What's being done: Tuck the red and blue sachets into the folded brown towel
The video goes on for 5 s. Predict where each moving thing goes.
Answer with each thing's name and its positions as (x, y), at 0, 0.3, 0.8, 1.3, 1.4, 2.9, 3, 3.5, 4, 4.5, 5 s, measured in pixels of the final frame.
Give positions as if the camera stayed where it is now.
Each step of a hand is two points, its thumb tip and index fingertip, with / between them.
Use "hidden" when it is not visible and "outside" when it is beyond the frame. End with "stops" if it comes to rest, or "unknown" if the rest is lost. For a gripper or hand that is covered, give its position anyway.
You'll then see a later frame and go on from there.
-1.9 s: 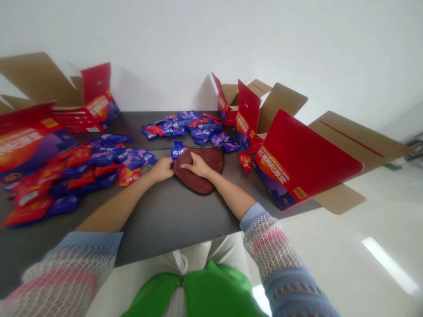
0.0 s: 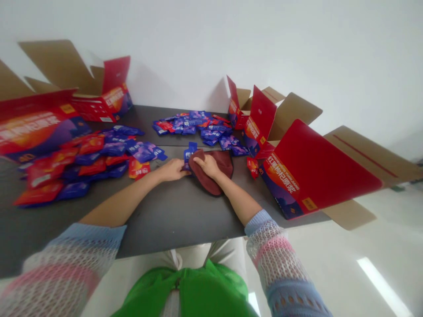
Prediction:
blue sachet: (190, 154) (189, 153) (189, 153) (190, 154) (191, 158) (191, 152) (191, 149) (190, 148) (186, 154) (187, 152) (183, 168)
left hand: (189, 173)/(187, 172) (185, 172)/(185, 173) (186, 172)/(186, 171) (188, 173)/(185, 174) (189, 176)/(185, 176) (192, 173)/(193, 157) (192, 173)/(194, 157) (191, 168)/(192, 156) (192, 173)/(194, 164) (194, 177)/(198, 164) (189, 187)/(195, 175)
right hand: (192, 157)/(196, 162) (188, 165)/(193, 165) (188, 164)/(193, 164) (191, 160)/(197, 165) (193, 156)/(199, 163) (192, 156)/(197, 162) (191, 157)/(197, 162) (189, 163)/(195, 157) (192, 165)/(194, 161) (189, 167)/(192, 167) (186, 165)/(190, 163)

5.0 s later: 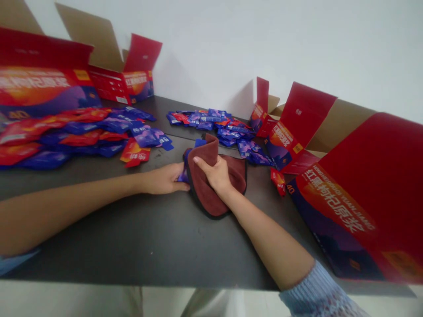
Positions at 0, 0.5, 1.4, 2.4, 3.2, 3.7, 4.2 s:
brown towel: (215, 179) (209, 187) (202, 192) (206, 185) (205, 186) (201, 192) (207, 185)
blue sachet: (189, 162) (191, 151) (184, 155) (189, 151) (192, 149) (190, 152) (188, 154)
left hand: (191, 189)/(202, 175) (175, 176)/(182, 176) (177, 185)/(184, 184) (180, 183)/(185, 183) (179, 182)/(181, 185) unknown
right hand: (193, 158)/(198, 158) (181, 172)/(189, 166) (172, 178)/(181, 168) (188, 161)/(195, 161) (186, 164)/(192, 163) (175, 175)/(186, 165) (190, 161)/(197, 164)

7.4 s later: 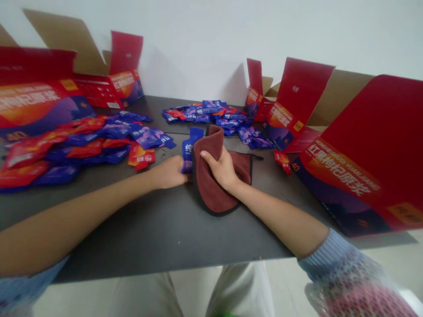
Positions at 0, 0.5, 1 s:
right hand: (197, 154)/(203, 146) (186, 171)/(193, 152) (201, 149)/(204, 147)

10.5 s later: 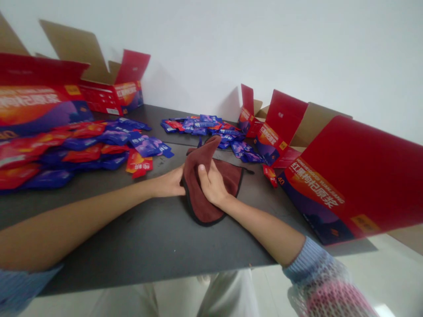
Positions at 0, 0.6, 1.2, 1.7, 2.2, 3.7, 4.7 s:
brown towel: (210, 183) (210, 180) (208, 182) (201, 178) (203, 176) (208, 196) (216, 185)
left hand: (193, 191)/(205, 164) (197, 188)/(204, 173) (186, 182)/(197, 161) unknown
right hand: (201, 165)/(196, 156) (200, 166)/(211, 144) (185, 177)/(184, 155) (185, 181)/(180, 157) (186, 179)/(180, 157) (183, 181)/(192, 183) (205, 160)/(203, 157)

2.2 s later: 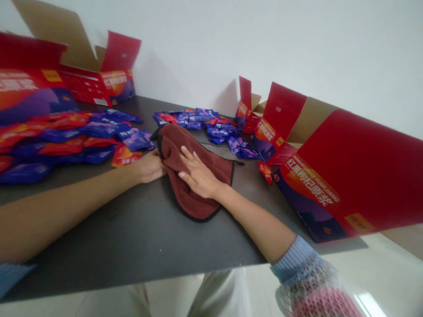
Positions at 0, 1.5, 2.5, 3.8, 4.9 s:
brown towel: (195, 173) (200, 193) (208, 182) (191, 211) (187, 212)
blue sachet: hidden hidden (169, 159) (59, 93) hidden
right hand: (176, 175)/(170, 152) (172, 178)/(184, 180) (197, 156)/(196, 152) (154, 205)/(163, 204) (154, 207)/(160, 200)

